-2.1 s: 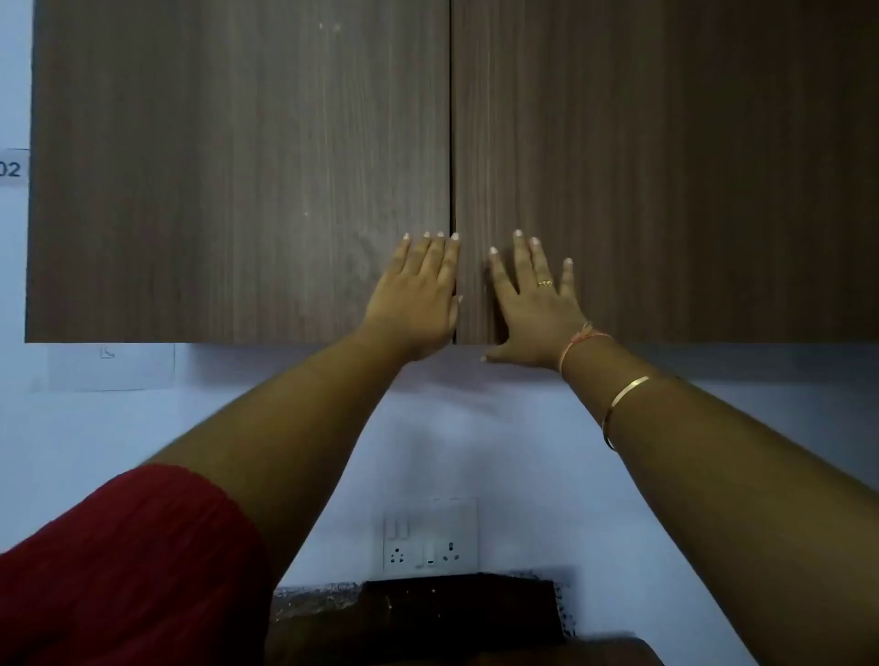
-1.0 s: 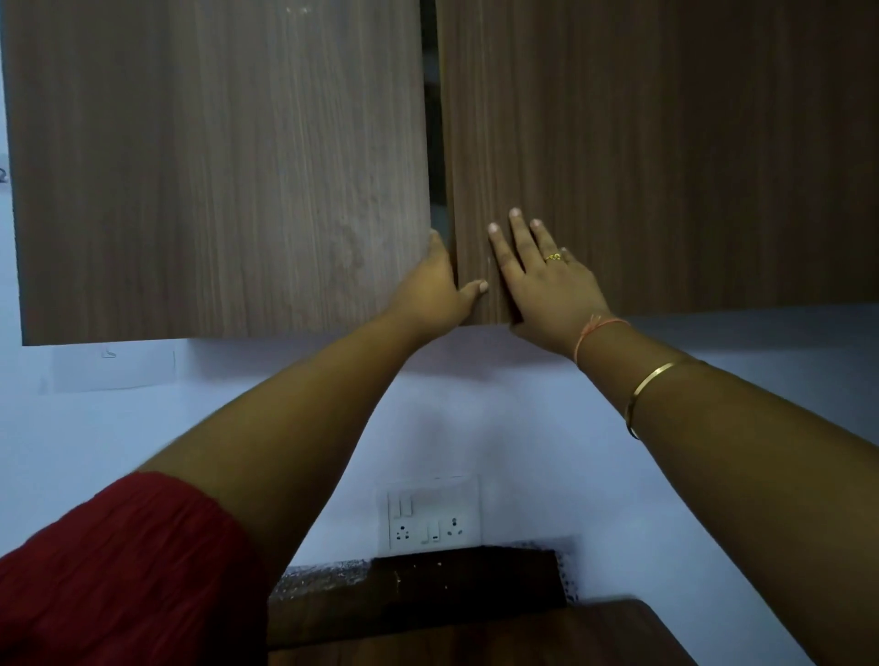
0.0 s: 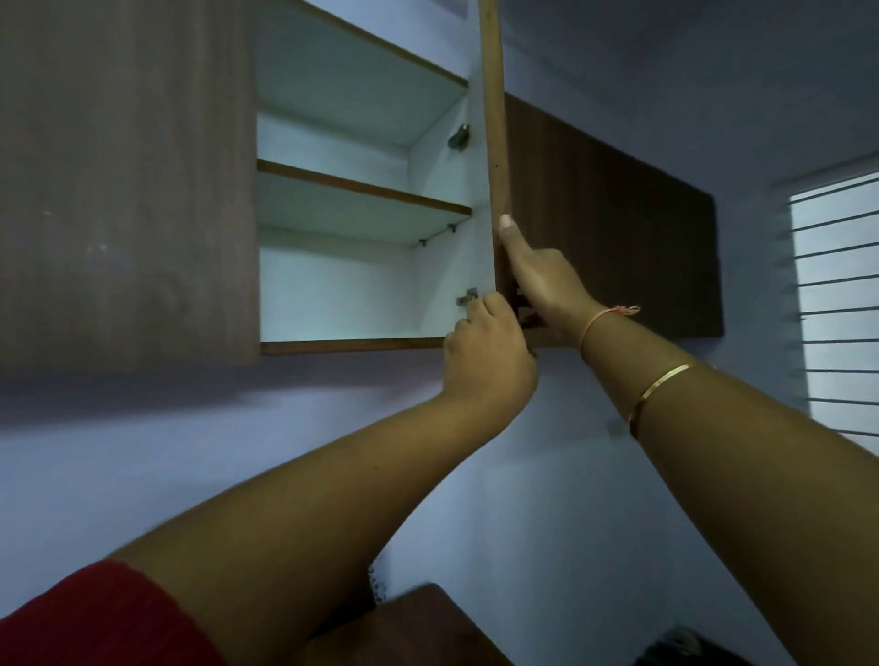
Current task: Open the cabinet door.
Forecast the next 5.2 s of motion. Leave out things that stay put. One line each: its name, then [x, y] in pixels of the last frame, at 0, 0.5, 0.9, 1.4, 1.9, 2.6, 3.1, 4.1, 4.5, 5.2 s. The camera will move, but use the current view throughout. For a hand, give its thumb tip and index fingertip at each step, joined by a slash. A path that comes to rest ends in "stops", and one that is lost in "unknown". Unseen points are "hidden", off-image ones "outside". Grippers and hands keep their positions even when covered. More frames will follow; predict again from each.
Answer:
wooden cabinet door: [490, 158] [585, 181] [606, 191] [612, 191] [598, 190] stops
wooden cabinet door: [126, 181] [126, 181] [126, 181] [126, 181] [126, 181] [126, 181] [126, 181] [52, 213] outside outside
left hand: [517, 334]/[494, 303] [688, 352]/[675, 314] [715, 368]/[713, 308] [720, 366]/[722, 309] [631, 354]/[617, 302] [359, 350]/[340, 284] [252, 351]/[228, 283] [220, 346]/[214, 291] [205, 341]/[190, 278] outside
right hand: [497, 217]/[489, 277] [641, 263]/[649, 261] [699, 274]/[714, 272] [707, 277]/[722, 277] [677, 268]/[739, 225] [445, 296]/[491, 265] [302, 295]/[340, 272] [237, 275]/[245, 292] [222, 259]/[241, 281] outside

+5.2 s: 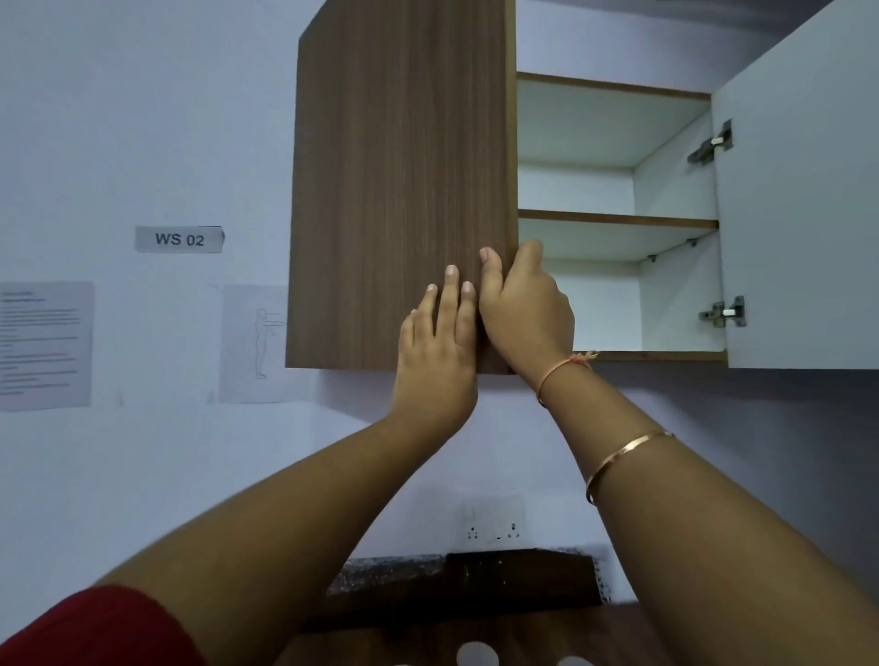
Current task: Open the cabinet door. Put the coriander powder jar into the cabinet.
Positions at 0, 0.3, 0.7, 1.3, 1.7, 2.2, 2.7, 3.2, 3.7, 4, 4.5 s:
wooden cabinet door: [402, 185] [363, 179] [250, 150] [202, 149] [212, 147] [224, 287] stops
coriander powder jar with grey lid: hidden hidden hidden hidden hidden hidden outside outside outside outside [455, 569]
left hand: [471, 347]/[461, 278] [396, 361]/[378, 267] [241, 345]/[207, 263] [68, 327]/[35, 301] [64, 321]/[49, 314] [94, 334]/outside [171, 661]/[135, 628] outside outside outside [412, 563]/[424, 566]
right hand: [491, 244]/[509, 260] [399, 237]/[412, 278] [164, 197]/[212, 240] outside/[98, 208] outside/[93, 213] [65, 193]/[121, 241] [318, 508]/[314, 529] outside outside outside [442, 554]/[434, 541]

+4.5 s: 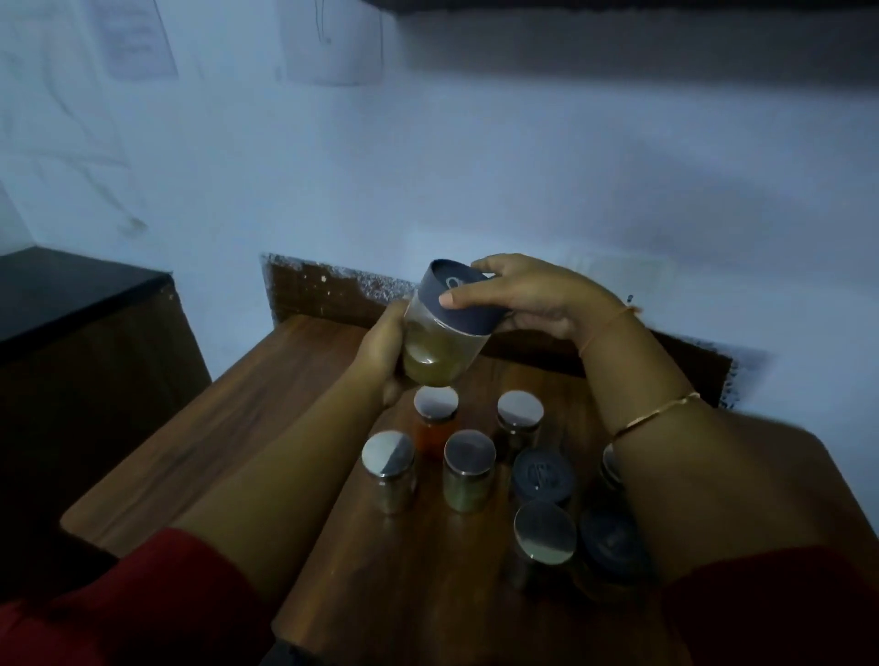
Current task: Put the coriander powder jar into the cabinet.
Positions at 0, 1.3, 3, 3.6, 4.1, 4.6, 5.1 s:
coriander powder jar with grey lid: [449, 324] [472, 119] outside outside outside stops
left hand: [419, 303]/[443, 312] [500, 170]/[452, 127] outside outside unknown
right hand: [437, 301]/[451, 285] [548, 87]/[508, 83] outside outside outside outside [395, 125]/[400, 112]

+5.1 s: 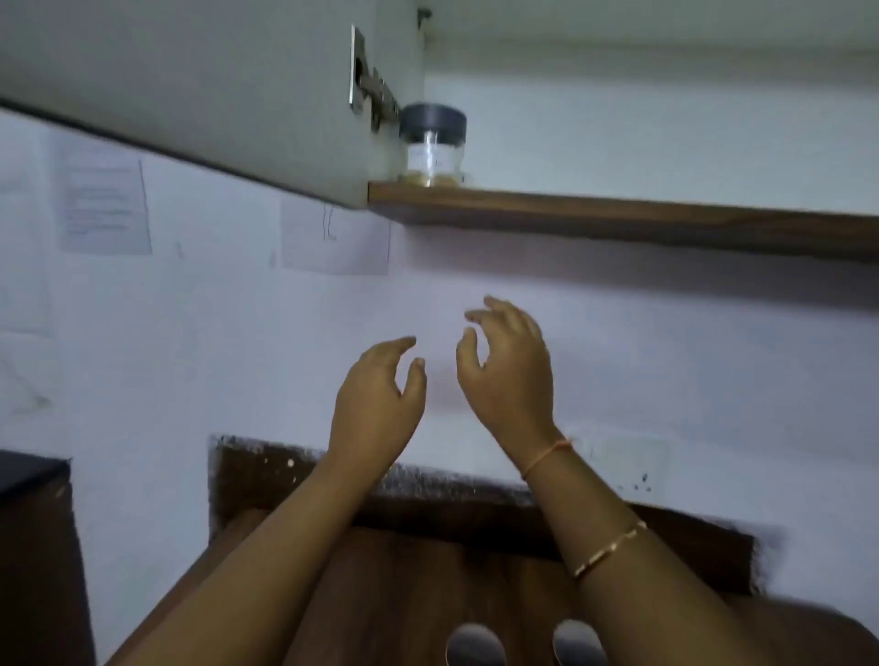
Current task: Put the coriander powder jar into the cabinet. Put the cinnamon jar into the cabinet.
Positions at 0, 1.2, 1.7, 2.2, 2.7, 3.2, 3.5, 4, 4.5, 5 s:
cinnamon jar with silver lid: hidden outside [571, 520] [707, 389] [736, 336] [786, 318] [786, 330] [731, 320] [683, 313] [682, 268]
left hand: [420, 355]/[415, 329] outside [469, 486]/[471, 509] [576, 382]/[601, 397] [720, 380]/[598, 331] [714, 364]/[636, 305] [743, 384]/[628, 299] [715, 383]/[608, 293] [681, 370]/[580, 290] [670, 324]/[580, 248]
right hand: [470, 334]/[467, 316] outside [528, 481]/[532, 453] [669, 325]/[661, 288] [712, 286]/[677, 279] [740, 282]/[668, 275] [751, 290]/[665, 287] [730, 286]/[648, 289] [658, 357]/[624, 309] [647, 297]/[615, 269]

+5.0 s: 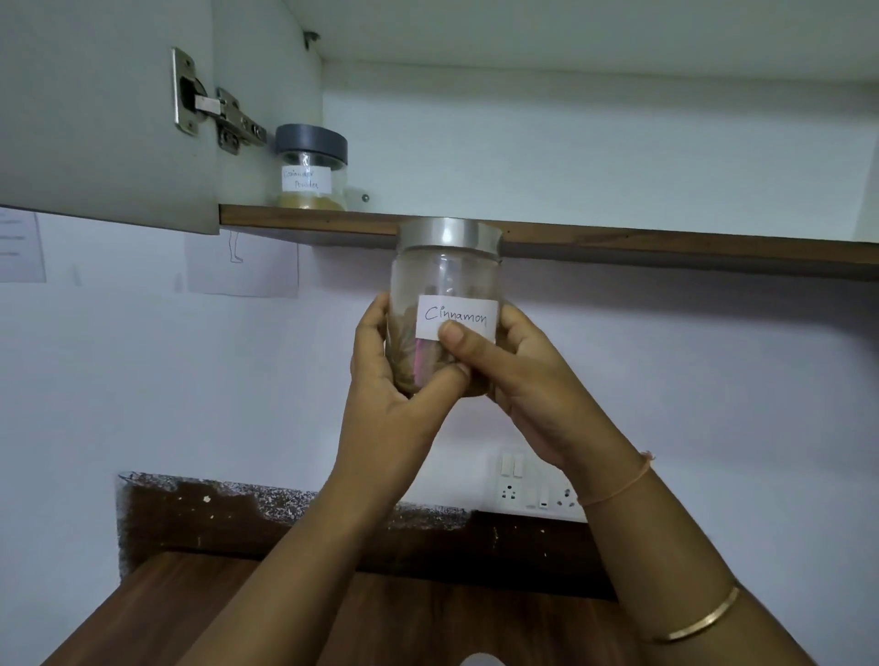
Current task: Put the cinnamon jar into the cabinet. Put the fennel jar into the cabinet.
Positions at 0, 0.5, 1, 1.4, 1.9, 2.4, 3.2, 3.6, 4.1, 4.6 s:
cinnamon jar with silver lid: [445, 308] [443, 126] [390, 162] [384, 174] stops
fennel jar with silver lid: hidden hidden hidden hidden hidden hidden outside outside [450, 553] [465, 435]
left hand: [465, 361]/[400, 284] [354, 222]/[354, 208] [348, 232]/[344, 212] [351, 233]/[347, 208] [353, 239]/[348, 210] [396, 384]/[402, 351] outside outside [415, 537]/[447, 556] [419, 433]/[487, 453]
right hand: [447, 333]/[443, 303] [411, 136]/[443, 128] [357, 175]/[369, 171] [355, 190]/[373, 194] [379, 210]/[396, 203] [427, 342]/[424, 323] outside outside [449, 533]/[452, 474] [499, 392]/[486, 350]

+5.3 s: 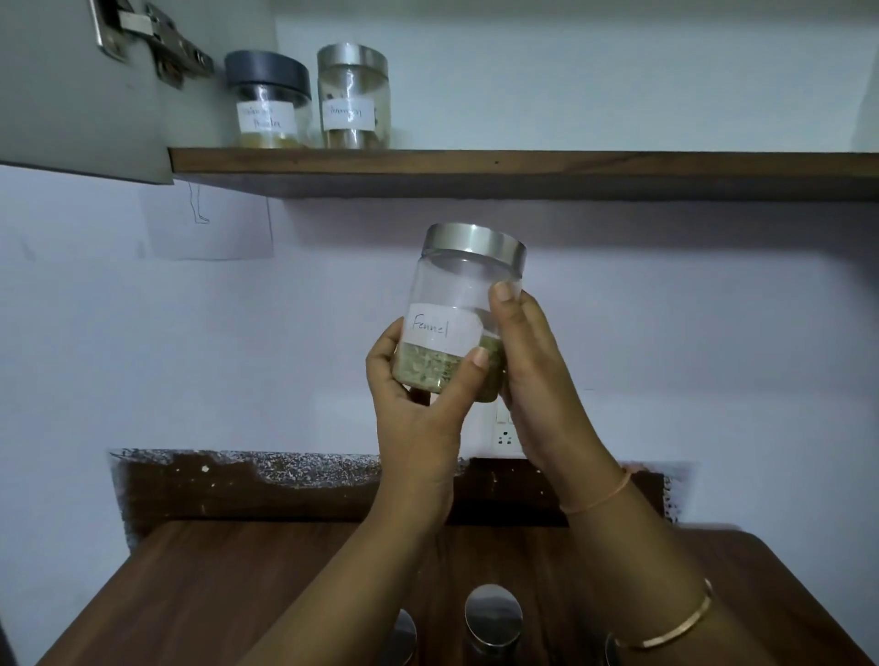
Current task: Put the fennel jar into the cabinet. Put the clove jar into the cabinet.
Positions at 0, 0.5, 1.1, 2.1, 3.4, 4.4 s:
fennel jar with silver lid: [459, 313] [466, 313] [533, 308] [508, 79] [436, 110] [434, 116]
left hand: [479, 359]/[418, 317] [521, 372]/[425, 313] [568, 378]/[492, 308] [449, 142]/[438, 90] [415, 160]/[420, 144] [447, 473]/[442, 429]
right hand: [493, 290]/[467, 278] [483, 321]/[459, 285] [565, 315]/[508, 288] [473, 89]/[524, 58] [404, 141]/[463, 131] [488, 478]/[478, 458]

